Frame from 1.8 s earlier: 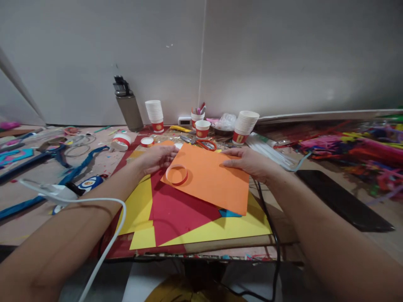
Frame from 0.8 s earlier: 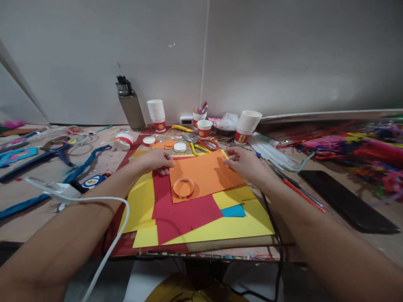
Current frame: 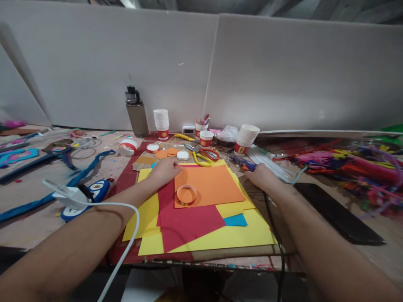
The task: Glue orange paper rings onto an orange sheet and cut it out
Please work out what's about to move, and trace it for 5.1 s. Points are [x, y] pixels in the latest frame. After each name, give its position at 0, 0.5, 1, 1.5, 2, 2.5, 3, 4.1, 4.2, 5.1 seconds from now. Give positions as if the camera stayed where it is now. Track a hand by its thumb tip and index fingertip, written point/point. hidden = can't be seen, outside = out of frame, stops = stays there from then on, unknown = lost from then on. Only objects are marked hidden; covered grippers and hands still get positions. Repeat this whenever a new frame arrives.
orange paper sheet: [207, 185] [207, 185] [203, 187] [213, 187] [207, 183] [214, 186] stops
orange paper ring: [186, 195] [186, 195] [181, 199] [194, 199] [188, 193] [192, 195] stops
blue hot glue gun: [246, 164] [249, 152] [245, 153] [242, 153] [235, 155] [225, 162] [233, 158] [240, 154] [242, 153] [235, 161]
left hand: [181, 168]/[177, 170] [181, 166]/[178, 169] [177, 170]/[171, 171] [187, 171]/[181, 174] [182, 165]/[180, 167] [182, 180]/[190, 166] [181, 209]/[201, 186] [194, 168]/[197, 164] [197, 167]/[199, 165] [191, 175]/[195, 169]
right hand: [244, 172]/[252, 171] [246, 165]/[247, 164] [238, 169]/[239, 162] [234, 168]/[234, 159] [228, 166]/[228, 162] [224, 176]/[220, 164] [230, 174]/[226, 157] [233, 167]/[233, 160] [234, 166]/[235, 158] [229, 171]/[229, 163]

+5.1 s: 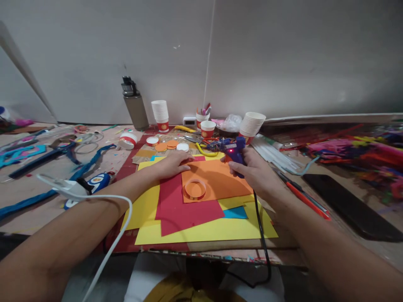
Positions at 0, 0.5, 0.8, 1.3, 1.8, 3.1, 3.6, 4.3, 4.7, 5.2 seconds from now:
orange paper sheet: [215, 180] [209, 180] [201, 173] [200, 171] [201, 170] [204, 170] [204, 170] [205, 171] [204, 170] [200, 170]
orange paper ring: [195, 189] [189, 191] [186, 182] stops
blue hot glue gun: [234, 151] [225, 152] [219, 158] [214, 166] [209, 171] [202, 175] [201, 175] [201, 176] [204, 177] [205, 178]
left hand: [190, 167]/[195, 161] [185, 162]/[185, 163] [180, 157]/[181, 156] [178, 186]/[193, 162] [180, 187]/[193, 165] [179, 184]/[191, 169] [179, 185]/[194, 164] stops
right hand: [228, 162]/[229, 154] [223, 166]/[223, 156] [219, 174]/[214, 157] [215, 180]/[209, 164] [213, 184]/[209, 174] [207, 186]/[206, 181] [207, 185]/[206, 180] [206, 188]/[202, 181] [208, 185]/[206, 182] [210, 185]/[206, 181]

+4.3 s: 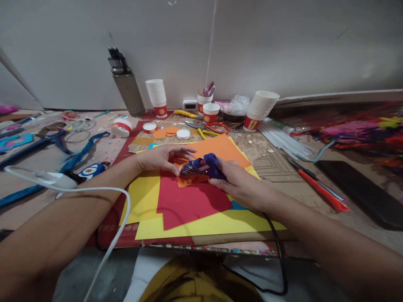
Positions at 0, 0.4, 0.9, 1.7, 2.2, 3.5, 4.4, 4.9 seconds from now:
orange paper sheet: [210, 159] [209, 158] [206, 159] [210, 159] [209, 159] [207, 158] [207, 158] [202, 166]
orange paper ring: [188, 173] [189, 173] [188, 173] [188, 173] [189, 173] [187, 172] [193, 174] [192, 181]
blue hot glue gun: [205, 165] [208, 166] [209, 167] [205, 167] [210, 167] [214, 164] [217, 161] [215, 166]
left hand: [181, 176]/[198, 152] [181, 176]/[197, 151] [181, 175]/[196, 152] [180, 175]/[196, 152] [181, 176]/[197, 151] [183, 161]/[192, 150] [189, 156]/[189, 145] [193, 153]/[189, 149]
right hand: [211, 179]/[206, 171] [214, 175]/[211, 172] [215, 175]/[211, 171] [212, 177]/[208, 171] [216, 175]/[211, 170] [219, 176]/[216, 170] [220, 173]/[216, 165] [219, 178]/[215, 172]

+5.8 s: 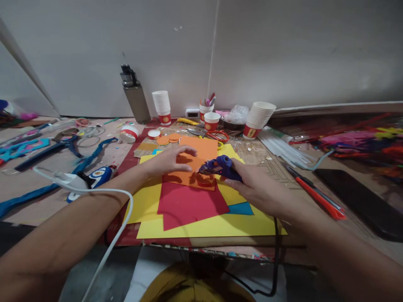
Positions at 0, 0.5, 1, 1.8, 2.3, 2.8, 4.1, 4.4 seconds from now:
left hand: [192, 167]/[196, 154] [198, 179]/[204, 158] [197, 177]/[204, 159] [197, 179]/[204, 157] stops
right hand: [222, 178]/[222, 173] [222, 177]/[220, 172] [221, 178]/[218, 172] [222, 179]/[221, 176] [221, 181]/[219, 173] [224, 179]/[226, 179] [230, 180]/[231, 180] [226, 180]/[228, 181]

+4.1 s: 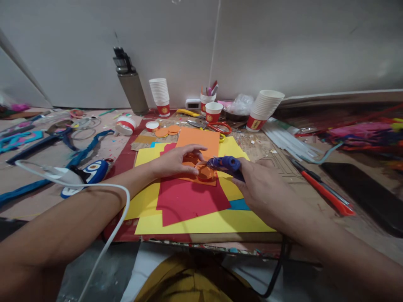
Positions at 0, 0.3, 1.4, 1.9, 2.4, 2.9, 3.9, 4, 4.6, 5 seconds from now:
orange paper ring: [206, 172] [205, 172] [205, 172] [205, 172] [205, 172] [202, 170] [207, 173] [209, 169] [216, 162] [217, 161]
blue hot glue gun: [227, 165] [225, 165] [226, 162] [221, 167] [234, 160] [231, 162] [235, 159] [235, 157] [237, 155] [238, 154]
left hand: [198, 173]/[207, 150] [199, 173]/[207, 150] [197, 175]/[208, 150] [196, 169]/[208, 151] [198, 163]/[204, 150] [187, 135]/[179, 125] [182, 135]/[180, 134] [177, 136]/[176, 137] [189, 144]/[184, 140] [209, 154]/[211, 151]
right hand: [233, 174]/[234, 174] [229, 174]/[230, 176] [230, 174]/[228, 169] [225, 178]/[223, 172] [233, 173]/[225, 160] [233, 174]/[227, 163] [233, 172]/[229, 161] [234, 169]/[230, 158] [240, 166]/[237, 160] [241, 166]/[238, 158]

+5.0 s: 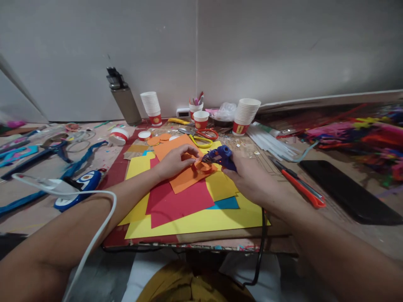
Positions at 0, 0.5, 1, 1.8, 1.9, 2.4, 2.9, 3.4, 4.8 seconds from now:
left hand: [196, 159]/[198, 156] [197, 161]/[206, 148] [198, 162]/[206, 148] [199, 162]/[206, 147] [198, 163]/[207, 147] [199, 163]/[206, 146] [199, 163]/[207, 146] [198, 167]/[207, 148] [197, 171]/[206, 147]
right hand: [223, 168]/[222, 161] [224, 167]/[222, 160] [225, 169]/[224, 161] [227, 170]/[226, 165] [225, 170]/[224, 166] [226, 170]/[224, 165] [224, 170]/[223, 167] [221, 170]/[218, 164] [228, 173]/[227, 170]

